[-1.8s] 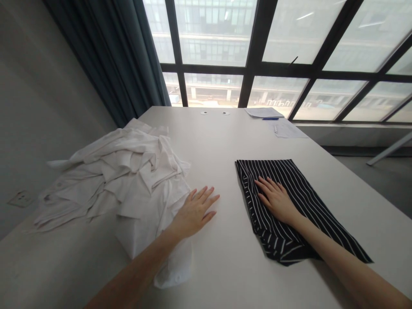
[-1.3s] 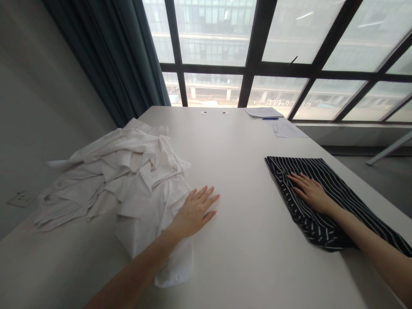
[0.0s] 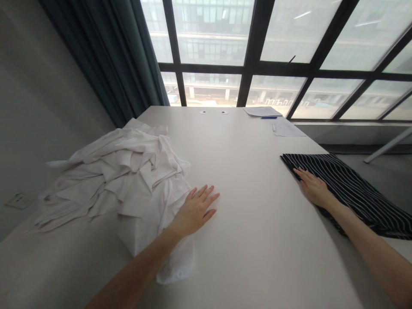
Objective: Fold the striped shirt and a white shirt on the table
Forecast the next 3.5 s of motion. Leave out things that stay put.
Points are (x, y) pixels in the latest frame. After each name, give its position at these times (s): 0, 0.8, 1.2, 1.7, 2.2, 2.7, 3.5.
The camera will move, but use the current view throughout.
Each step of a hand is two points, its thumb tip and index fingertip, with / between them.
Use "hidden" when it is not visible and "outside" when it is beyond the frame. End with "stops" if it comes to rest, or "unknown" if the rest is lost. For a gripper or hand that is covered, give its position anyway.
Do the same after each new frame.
white button-up shirt: (149, 189) (149, 189) (149, 189) (149, 189) (153, 193) (147, 194) (159, 194)

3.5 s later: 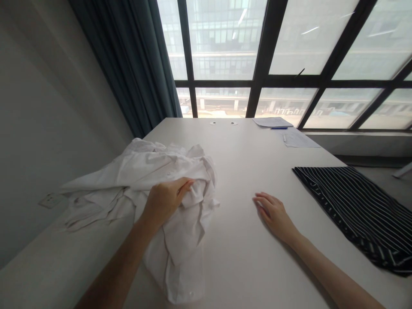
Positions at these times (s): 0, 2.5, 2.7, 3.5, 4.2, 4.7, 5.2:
white button-up shirt: (173, 202) (225, 220) (226, 220) (222, 219) (221, 213) (216, 202) (217, 203)
left hand: (189, 182)/(189, 182) (185, 189)/(189, 185) (187, 188)/(196, 185) (194, 192)/(199, 197) (181, 168)/(179, 170) (189, 144)/(188, 146) (202, 154)/(203, 151)
right hand: (261, 207)/(253, 200) (321, 178)/(320, 178) (311, 184)/(310, 183) (264, 179)/(268, 184) (265, 164)/(267, 171) (247, 149)/(243, 148) (233, 172)/(232, 168)

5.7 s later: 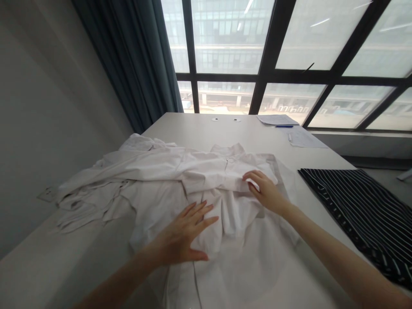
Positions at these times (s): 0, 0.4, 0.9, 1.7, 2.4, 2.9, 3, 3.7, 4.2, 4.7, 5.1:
white button-up shirt: (219, 210) (217, 212) (221, 216) (221, 220) (220, 222) (224, 223) (225, 225) (224, 219) stops
left hand: (207, 254)/(218, 220) (199, 223)/(209, 223) (161, 266)/(172, 265) (168, 228)/(170, 228) (151, 222)/(149, 226) unknown
right hand: (250, 185)/(241, 182) (265, 223)/(254, 218) (304, 229)/(302, 230) (359, 204)/(353, 202) (311, 239)/(300, 231) (332, 263)/(335, 264) (316, 235)/(317, 237) (283, 165)/(281, 167) (279, 170)/(277, 167) (280, 185)/(275, 182) (279, 192)/(272, 185)

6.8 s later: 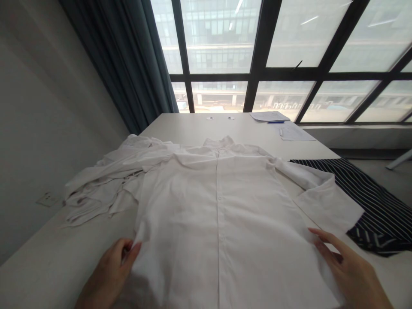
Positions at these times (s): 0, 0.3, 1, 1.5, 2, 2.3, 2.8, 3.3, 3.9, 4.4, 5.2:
left hand: (139, 243)/(132, 250) (129, 250)/(119, 249) (206, 279)/(219, 255) (193, 279)/(208, 254) (176, 254)/(184, 235) (218, 211)/(221, 198) (209, 194)/(209, 181) (198, 187)/(195, 176) (186, 173)/(184, 162) (218, 190)/(217, 177) (203, 191)/(207, 181)
right hand: (315, 241)/(312, 232) (330, 248)/(325, 239) (253, 271)/(242, 246) (278, 268)/(270, 239) (292, 231)/(282, 222) (242, 203)/(233, 195) (251, 186)/(249, 175) (267, 182)/(265, 174) (252, 183)/(250, 173) (232, 187)/(227, 178) (238, 208)/(231, 194)

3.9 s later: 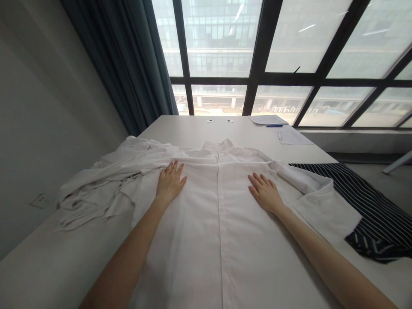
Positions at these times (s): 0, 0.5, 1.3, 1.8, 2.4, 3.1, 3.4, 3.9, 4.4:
left hand: (184, 177)/(183, 165) (217, 194)/(216, 180) (202, 195)/(206, 185) (214, 203)/(222, 193) (220, 205)/(220, 187) (219, 203)/(219, 187) (213, 207)/(213, 191) (173, 240)/(179, 217) (194, 290)/(209, 261)
right hand: (250, 187)/(249, 177) (231, 191)/(226, 182) (237, 212)/(230, 198) (229, 271)/(213, 243) outside/(211, 299) outside (250, 263)/(237, 242) (289, 260)/(285, 233) (257, 276)/(239, 257)

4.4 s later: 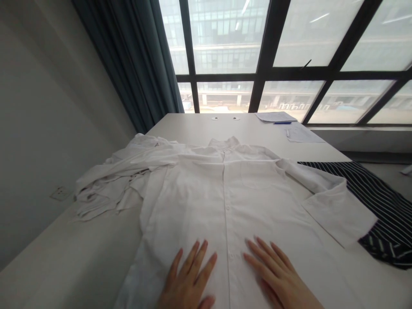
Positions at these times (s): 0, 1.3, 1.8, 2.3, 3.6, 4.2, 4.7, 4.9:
white button-up shirt: (227, 217) (227, 217) (227, 212) (227, 206) stops
right hand: (263, 273)/(245, 253) (337, 256)/(330, 239) unknown

